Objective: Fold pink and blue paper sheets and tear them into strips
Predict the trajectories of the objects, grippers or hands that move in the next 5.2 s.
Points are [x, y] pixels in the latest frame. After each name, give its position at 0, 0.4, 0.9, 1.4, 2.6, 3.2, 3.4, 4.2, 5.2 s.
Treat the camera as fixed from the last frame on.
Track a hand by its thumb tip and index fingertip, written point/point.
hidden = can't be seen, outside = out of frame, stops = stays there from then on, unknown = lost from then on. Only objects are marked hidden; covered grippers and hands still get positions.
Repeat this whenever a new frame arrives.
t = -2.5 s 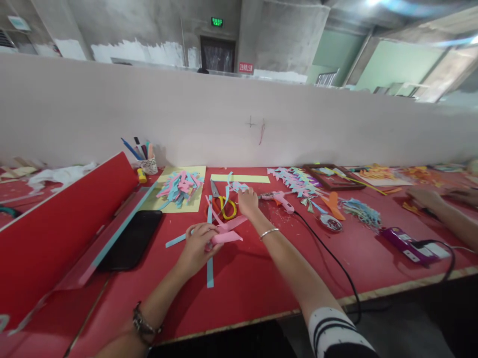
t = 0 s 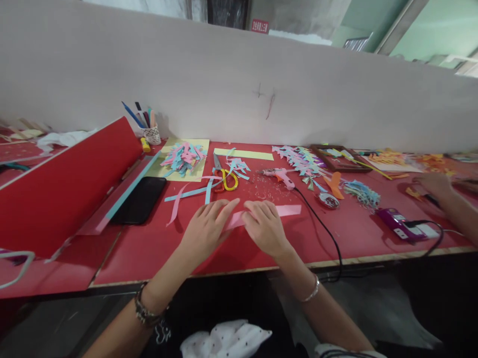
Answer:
wide pink paper strip: [254, 216] [255, 232] [255, 231] [220, 222] [224, 249] [222, 241] [218, 231] [229, 222] [236, 217]
red and yellow scissors: [223, 175] [223, 175] [223, 175] [223, 175] [231, 169] [250, 176] [256, 180] [240, 179] [236, 188]
left hand: [230, 226]/[238, 205] [190, 213]/[197, 207] [219, 241]/[225, 240] [205, 195]/[206, 201] [213, 188]/[217, 189] [214, 184]/[216, 188] [210, 176]/[209, 186] [215, 165]/[209, 179] [215, 158]/[210, 173]
right hand: [248, 214]/[242, 220] [252, 235]/[244, 236] [242, 238]/[236, 237] [232, 235]/[234, 243] [231, 180]/[232, 180] [248, 181]/[263, 184] [259, 185]/[267, 189] [231, 197]/[235, 194] [230, 203]/[231, 205]

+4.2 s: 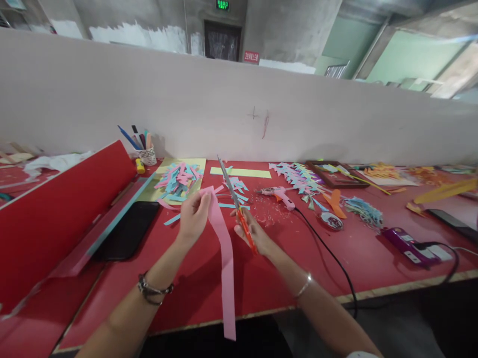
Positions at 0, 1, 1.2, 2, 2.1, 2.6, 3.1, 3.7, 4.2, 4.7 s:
wide pink paper strip: [226, 254] [234, 248] [235, 248] [234, 256] [226, 260] [225, 267] stops
red and yellow scissors: [237, 206] [233, 218] [233, 217] [236, 212] [237, 212] [235, 219] [236, 219] [239, 208] [224, 192] [238, 166]
left hand: [210, 192]/[204, 207] [210, 185]/[205, 202] [214, 186]/[209, 204] [216, 192]/[213, 206] [211, 194]/[212, 198] [201, 201]/[200, 202] [195, 196]/[195, 199] [188, 196]/[191, 204] unknown
right hand: [228, 226]/[233, 220] [227, 234]/[228, 233] [229, 230]/[229, 235] [233, 227]/[239, 235] [231, 228]/[239, 231] [229, 231]/[238, 215] [231, 231]/[239, 216] [241, 220]/[245, 209] [222, 197]/[227, 190] [234, 173]/[239, 171]

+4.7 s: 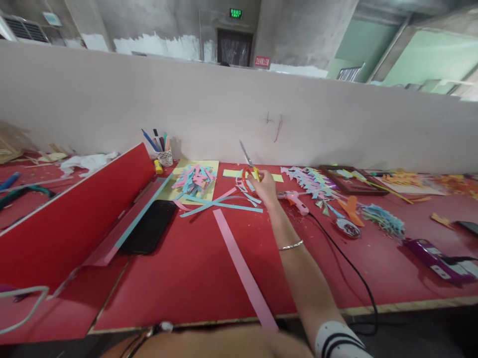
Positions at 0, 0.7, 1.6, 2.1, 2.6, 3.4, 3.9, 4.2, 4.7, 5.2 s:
wide pink paper strip: [240, 265] [240, 265] [240, 265] [240, 265] [240, 265] [253, 262] [252, 264] [254, 258] [255, 261] [250, 260]
red and yellow scissors: [252, 169] [247, 168] [236, 182] [228, 185] stops
bunch of thin blue and pink paper strips: [209, 203] [216, 204] [210, 214] [206, 214] [204, 214] [192, 215] stops
right hand: [248, 176]/[253, 174] [246, 177]/[250, 175] [236, 191]/[238, 191] [226, 195]/[227, 185] [227, 184]/[223, 181] [248, 261]/[228, 250] [246, 262]/[240, 258] [251, 255]/[249, 258] [238, 269]/[239, 272] [237, 264]/[243, 266]

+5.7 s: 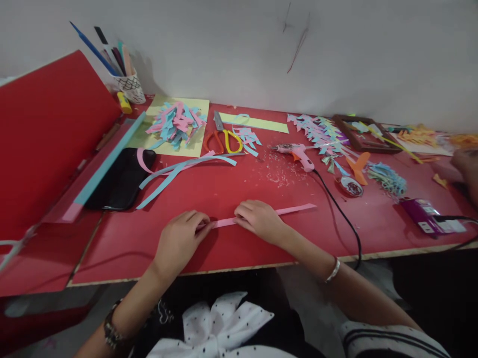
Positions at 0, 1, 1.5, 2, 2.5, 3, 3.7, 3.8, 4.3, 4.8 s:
wide pink paper strip: [246, 219] [250, 215] [251, 216] [251, 216] [249, 215] [250, 214] [253, 210] [252, 211] [247, 197] [246, 194]
left hand: [212, 221]/[207, 227] [207, 239]/[227, 230] [241, 254]/[238, 222] [244, 253]/[239, 220] [244, 252]/[237, 219] [242, 251]/[237, 219] [234, 241]/[234, 218] [229, 232]/[232, 217] [231, 204]/[229, 203] [231, 192]/[223, 203]
right hand: [232, 219]/[238, 220] [231, 220]/[238, 218] [253, 215]/[258, 219] [268, 210]/[275, 217] [275, 208]/[281, 214] [296, 205]/[301, 212] [303, 207]/[300, 195] [276, 214]/[270, 204] [255, 200]/[253, 205] [242, 194]/[246, 203]

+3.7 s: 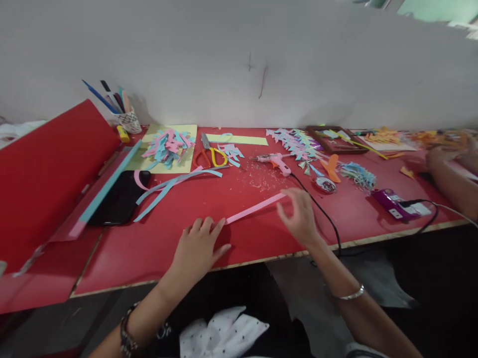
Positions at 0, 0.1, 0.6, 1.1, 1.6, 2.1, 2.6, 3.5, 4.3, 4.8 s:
wide pink paper strip: [240, 215] [240, 216] [234, 203] [232, 199] [229, 211] [231, 239] [232, 242] [229, 244] [232, 246] [234, 242]
left hand: [223, 243]/[222, 222] [218, 235]/[221, 222] [217, 209]/[217, 210] [216, 199]/[210, 209] [191, 169]/[189, 180] [212, 179]/[208, 192] [214, 182]/[211, 192] [218, 185]/[218, 191] [224, 189]/[223, 192] [234, 198]/[231, 205]
right hand: [279, 204]/[275, 195] [257, 214]/[251, 205] [238, 204]/[238, 209] [226, 200]/[231, 207] [216, 198]/[220, 209] [212, 198]/[210, 208] [213, 195]/[210, 206] [218, 189]/[221, 199] [222, 184]/[230, 196] [230, 175]/[240, 188]

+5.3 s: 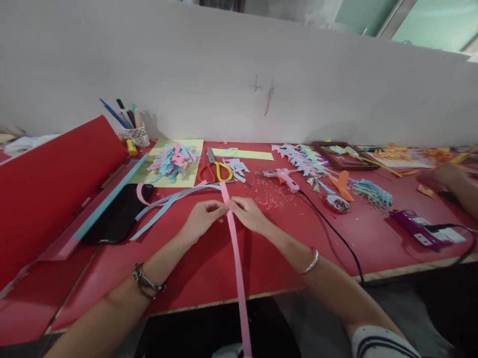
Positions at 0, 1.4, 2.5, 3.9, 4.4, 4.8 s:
wide pink paper strip: [238, 261] [237, 254] [232, 241] [230, 240] [227, 242] [221, 255]
left hand: [231, 208]/[228, 214] [234, 212]/[229, 221] [229, 205]/[226, 217] [237, 214]/[227, 225] [236, 214]/[225, 225] [238, 221]/[225, 230]
right hand: [227, 201]/[234, 212] [241, 186]/[243, 204] [229, 201]/[235, 213] [230, 196]/[237, 208] [230, 195]/[232, 208] [237, 188]/[242, 201]

